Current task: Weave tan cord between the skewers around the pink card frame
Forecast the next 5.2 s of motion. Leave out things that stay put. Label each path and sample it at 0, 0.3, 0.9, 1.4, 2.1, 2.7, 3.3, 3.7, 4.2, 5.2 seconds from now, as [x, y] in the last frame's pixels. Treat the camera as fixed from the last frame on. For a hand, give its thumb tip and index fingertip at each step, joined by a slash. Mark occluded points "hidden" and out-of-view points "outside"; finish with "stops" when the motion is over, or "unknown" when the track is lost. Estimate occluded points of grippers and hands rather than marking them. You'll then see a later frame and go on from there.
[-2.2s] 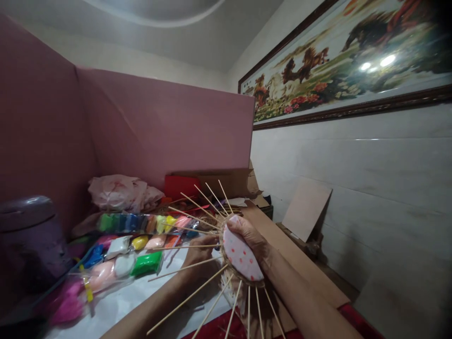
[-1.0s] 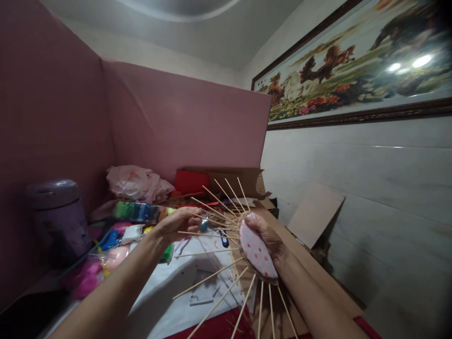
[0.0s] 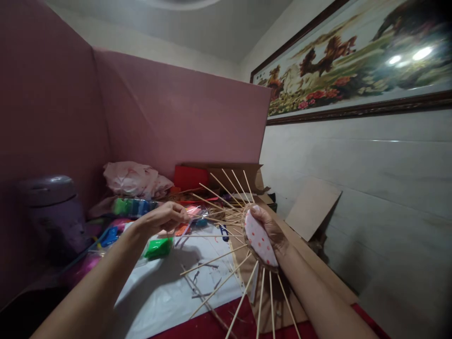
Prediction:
pink polka-dot card frame with skewers: [259, 237] [261, 235] [261, 235] [256, 240] [255, 242] [254, 241] [246, 242] [249, 241] [254, 236] [255, 232]
tan cord: [179, 226] [177, 239] [186, 252] [204, 261] [211, 258] [212, 256] [207, 253] [201, 258] [178, 231] [186, 247]
left hand: [189, 220]/[182, 221] [197, 235]/[192, 237] [204, 252]/[206, 254] [232, 229]/[235, 224] [236, 230]/[233, 228] [238, 226]/[237, 228] [236, 221]/[238, 223] [232, 228]/[233, 230] [198, 213]/[190, 215] [217, 245]/[221, 249]
right hand: [251, 208]/[248, 209] [255, 206]/[250, 206] [254, 206]/[251, 207] [247, 210]/[247, 211] [245, 212]/[243, 211] [245, 211]/[244, 210] [241, 213]/[237, 220] [243, 216]/[241, 220] [248, 211]/[246, 213] [250, 210]/[250, 211]

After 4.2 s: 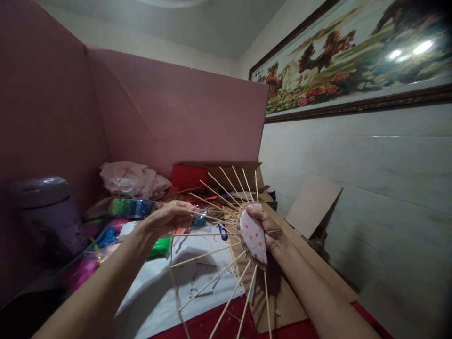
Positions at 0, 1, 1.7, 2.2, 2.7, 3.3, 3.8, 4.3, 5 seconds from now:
pink polka-dot card frame with skewers: [253, 234] [254, 231] [256, 229] [259, 227] stops
tan cord: [174, 231] [182, 248] [190, 248] [168, 241] [167, 225] [168, 239] [162, 240] [184, 300] [187, 323]
left hand: [196, 212]/[187, 214] [213, 245]/[218, 249] [217, 243]/[222, 247] [199, 227]/[203, 233] [195, 205]/[196, 207] [202, 233]/[204, 240] [197, 223]/[193, 233] [228, 263]/[224, 277] [242, 282]/[245, 294]
right hand: [246, 210]/[245, 212] [248, 208]/[248, 209] [253, 206]/[252, 206] [257, 205]/[252, 203] stops

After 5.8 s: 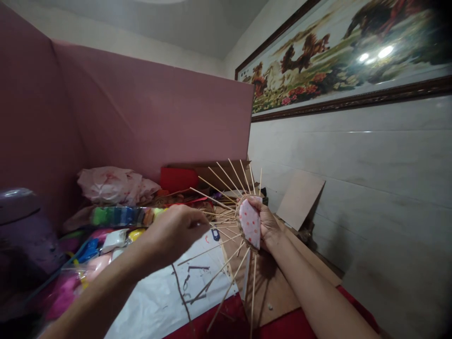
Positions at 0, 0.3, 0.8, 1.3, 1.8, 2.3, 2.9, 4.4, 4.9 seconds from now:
pink polka-dot card frame with skewers: [250, 222] [250, 222] [250, 223] [250, 222] [251, 224] [249, 222] [242, 218] hidden [233, 220]
tan cord: [173, 266] [156, 246] [153, 244] [141, 239] [140, 243] [160, 217] [159, 215] [183, 235] [151, 236]
left hand: [206, 227]/[202, 239] [186, 205]/[181, 212] [188, 212]/[176, 221] [176, 211]/[173, 218] [172, 215]/[168, 221] [170, 196]/[167, 203] [169, 203]/[171, 203] [201, 220]/[208, 212] [188, 209]/[179, 220]
right hand: [249, 201]/[246, 200] [249, 200]/[245, 201] [249, 200]/[244, 203] [248, 201]/[244, 205] [249, 201]/[247, 201] [245, 200]/[243, 202] [238, 195]/[237, 198] unknown

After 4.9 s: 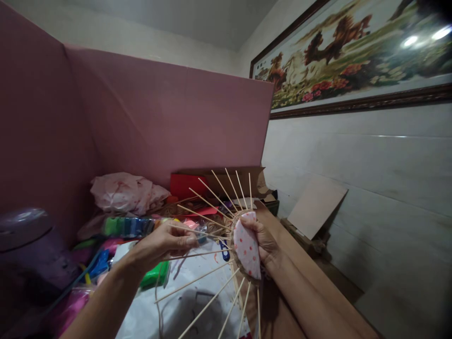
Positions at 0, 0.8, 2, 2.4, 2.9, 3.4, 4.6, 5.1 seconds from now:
tan cord: [159, 274] [148, 246] [230, 265] [197, 294] [156, 286] [151, 259] hidden [216, 264]
left hand: [199, 239]/[188, 251] [179, 216]/[173, 223] [241, 289]/[249, 302] [219, 256]/[221, 263] [187, 222]/[188, 226] [187, 238]/[191, 235] unknown
right hand: [241, 221]/[239, 224] [241, 221]/[240, 224] [243, 216]/[234, 214] [240, 218]/[235, 221] [243, 221]/[240, 223] [244, 221]/[243, 224] [243, 218]/[234, 217] [240, 220]/[235, 221]

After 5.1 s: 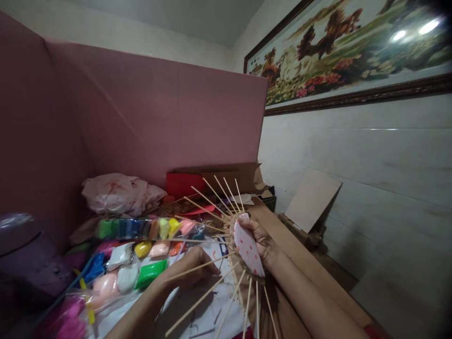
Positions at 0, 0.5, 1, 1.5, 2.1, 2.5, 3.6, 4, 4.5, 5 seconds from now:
pink polka-dot card frame with skewers: [248, 247] [243, 243] [246, 242] [244, 241] [244, 239] [246, 237] [250, 235] stops
tan cord: [215, 262] [211, 257] [157, 254] [147, 267] [175, 323] [175, 321] [159, 264] [178, 291] [179, 297] [175, 288]
left hand: [219, 276]/[217, 280] [217, 269]/[215, 278] [189, 227]/[178, 236] [187, 239]/[185, 244] [228, 278]/[229, 291] [221, 272]/[223, 284] [194, 245]/[198, 245] [223, 277]/[226, 285] [226, 273]/[227, 285] [217, 270]/[221, 270]
right hand: [238, 217]/[232, 218] [241, 213]/[234, 214] [241, 214]/[235, 215] [241, 214]/[237, 217] [242, 214]/[238, 214] [245, 211]/[242, 211] [251, 209]/[247, 209] stops

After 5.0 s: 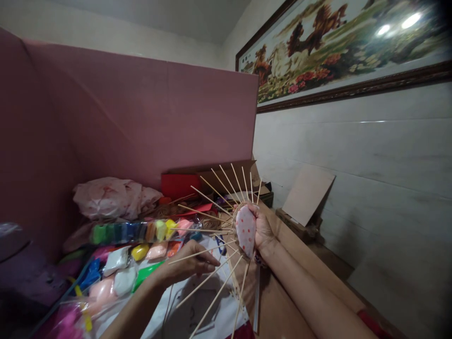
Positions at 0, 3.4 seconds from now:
tan cord: [172, 289] [234, 265]
left hand: [215, 269]/[218, 268] [246, 276]/[248, 283]

